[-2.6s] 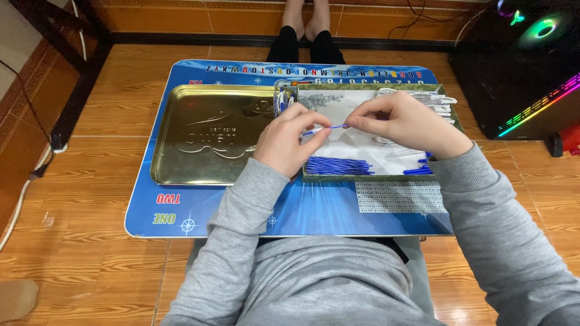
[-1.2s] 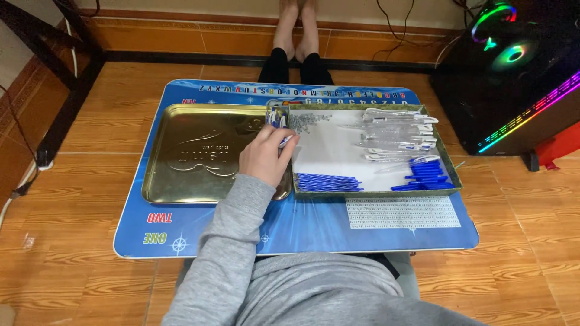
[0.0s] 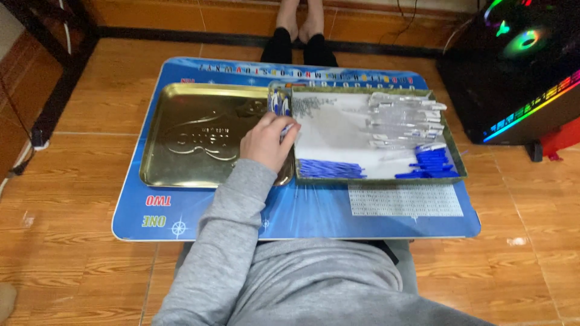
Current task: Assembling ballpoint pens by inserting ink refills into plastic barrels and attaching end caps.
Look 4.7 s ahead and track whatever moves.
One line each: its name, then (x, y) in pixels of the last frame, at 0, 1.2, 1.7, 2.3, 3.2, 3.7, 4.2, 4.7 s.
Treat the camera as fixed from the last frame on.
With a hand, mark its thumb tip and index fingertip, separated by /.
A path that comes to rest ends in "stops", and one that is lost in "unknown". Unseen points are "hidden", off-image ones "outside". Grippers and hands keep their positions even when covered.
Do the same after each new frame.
clear pen barrel with white clip: (283, 133) (280, 134) (304, 138) (309, 137) (316, 126) (299, 116) (192, 95) (214, 99)
thin blue ink refill: (285, 130) (284, 130) (308, 135) hidden hidden hidden hidden hidden
blue pen end cap: hidden (426, 168) (401, 124) (354, 112) (332, 112) (287, 104) (248, 98) (215, 92)
left hand: (296, 130)/(294, 127) (294, 128)/(291, 126) (325, 133)/(326, 123) (338, 128)/(340, 120) (331, 120)/(330, 108) (305, 109)/(316, 101) (181, 84)/(193, 77) (219, 103)/(211, 93)

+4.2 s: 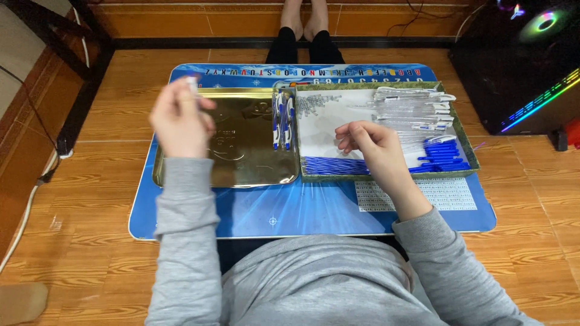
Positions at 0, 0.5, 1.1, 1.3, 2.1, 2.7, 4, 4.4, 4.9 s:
clear pen barrel with white clip: (191, 96) (215, 99) (245, 110) (254, 108) (265, 109) (264, 110) (261, 104) stops
blue pen end cap: (249, 97) (217, 93) (247, 106) (257, 103) hidden hidden hidden hidden hidden
clear pen barrel with white clip: (424, 141) (424, 141) (424, 141) (424, 141) (417, 144) (413, 146) (352, 79) (300, 119) (303, 125)
left hand: (181, 86)/(193, 78) (220, 103)/(213, 94) (242, 117)/(241, 113) (255, 117)/(252, 114) (265, 116)/(263, 114) (266, 115)/(262, 112) (318, 111)/(318, 100) (301, 92)/(306, 89) (303, 95)/(308, 95)
right hand: (353, 124)/(335, 132) (350, 125)/(334, 134) (354, 126)/(337, 135) (352, 126)/(336, 136) (406, 127)/(402, 114) (420, 154)/(414, 135) (342, 121)/(334, 102) (324, 120)/(323, 111) (317, 116)/(318, 112)

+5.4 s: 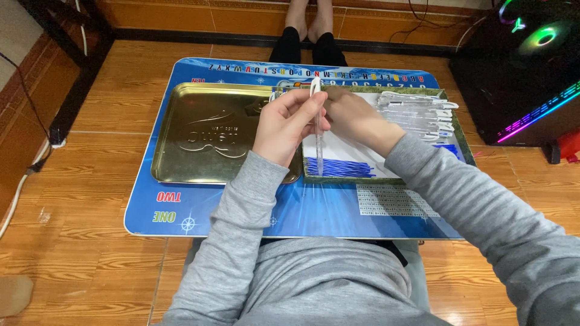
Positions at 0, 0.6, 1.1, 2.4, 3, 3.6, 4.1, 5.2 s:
clear pen barrel with white clip: (318, 126) (313, 112) (315, 112) (313, 118) (314, 116) (304, 126) (298, 137) (305, 122)
small metal spring: hidden (338, 82) (335, 94) hidden hidden hidden hidden hidden
thin blue ink refill: hidden hidden hidden (335, 162) (336, 153) (342, 115) (327, 133) (311, 117)
left hand: (320, 96)/(323, 93) (325, 107)/(325, 87) (326, 102)/(329, 96) (323, 100)/(328, 95) (324, 102)/(326, 101) (329, 118)/(332, 111) (339, 132)/(344, 125) (331, 108)/(330, 107)
right hand: (325, 116)/(327, 114) (342, 90)/(336, 77) (340, 87)/(339, 84) (330, 166)/(334, 162) (334, 152)/(329, 151) (362, 121)/(352, 116) (359, 125)/(352, 125) (441, 173)/(440, 172)

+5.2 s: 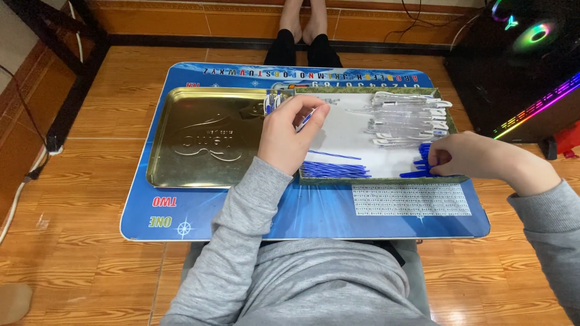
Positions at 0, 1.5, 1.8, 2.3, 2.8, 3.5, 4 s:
clear pen barrel with white clip: (300, 125) (325, 139) (329, 141) (333, 143) (335, 142) (330, 138) (334, 126)
blue pen end cap: (429, 167) (370, 112) (373, 116) (378, 112) (378, 117) (359, 112) (347, 110)
left hand: (325, 111)/(324, 109) (352, 131)/(358, 128) (354, 135)/(362, 131) (358, 135)/(366, 130) (359, 135)/(369, 133) (352, 125)/(360, 122) (346, 116)/(350, 110)
right hand: (437, 173)/(436, 172) (377, 116)/(383, 96) (379, 120)/(391, 107) (386, 114)/(392, 96) (383, 118)/(387, 104) (367, 126)/(361, 122) (369, 127)/(357, 104)

